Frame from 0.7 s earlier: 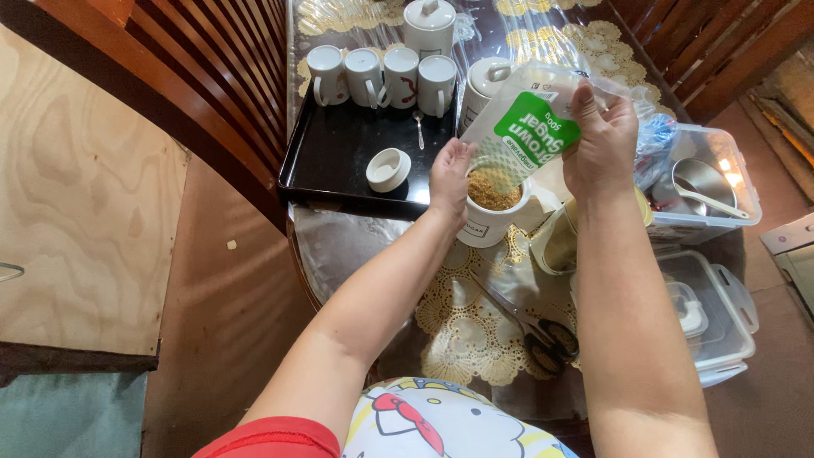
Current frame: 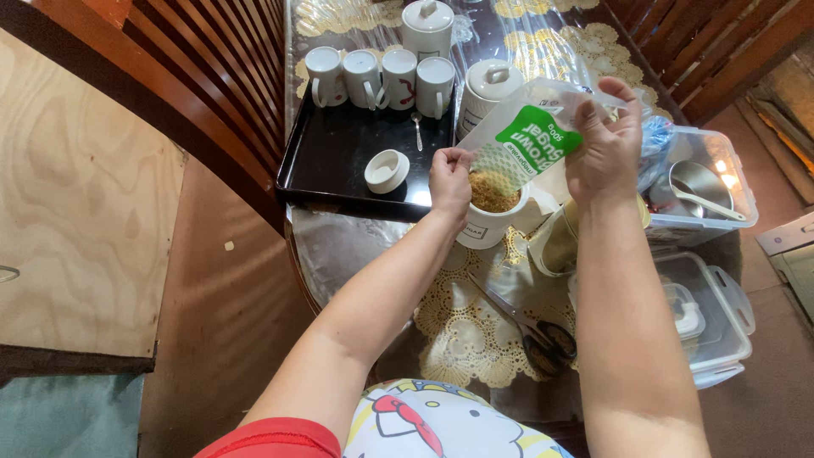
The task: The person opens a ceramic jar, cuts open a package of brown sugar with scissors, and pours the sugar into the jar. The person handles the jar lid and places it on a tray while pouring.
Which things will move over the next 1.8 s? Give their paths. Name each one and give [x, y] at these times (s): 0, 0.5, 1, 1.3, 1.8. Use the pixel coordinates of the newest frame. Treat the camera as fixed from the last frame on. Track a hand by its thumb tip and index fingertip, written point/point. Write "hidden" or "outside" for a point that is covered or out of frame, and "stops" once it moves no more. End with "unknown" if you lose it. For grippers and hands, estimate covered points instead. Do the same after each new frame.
left hand: [469, 152]/[465, 153] [465, 153]/[463, 154] [465, 154]/[462, 155] [460, 150]/[463, 151] [442, 145]/[464, 144]
right hand: [592, 99]/[606, 82] [607, 97]/[612, 90] [603, 99]/[610, 88] [577, 114]/[613, 81] [586, 107]/[613, 79]

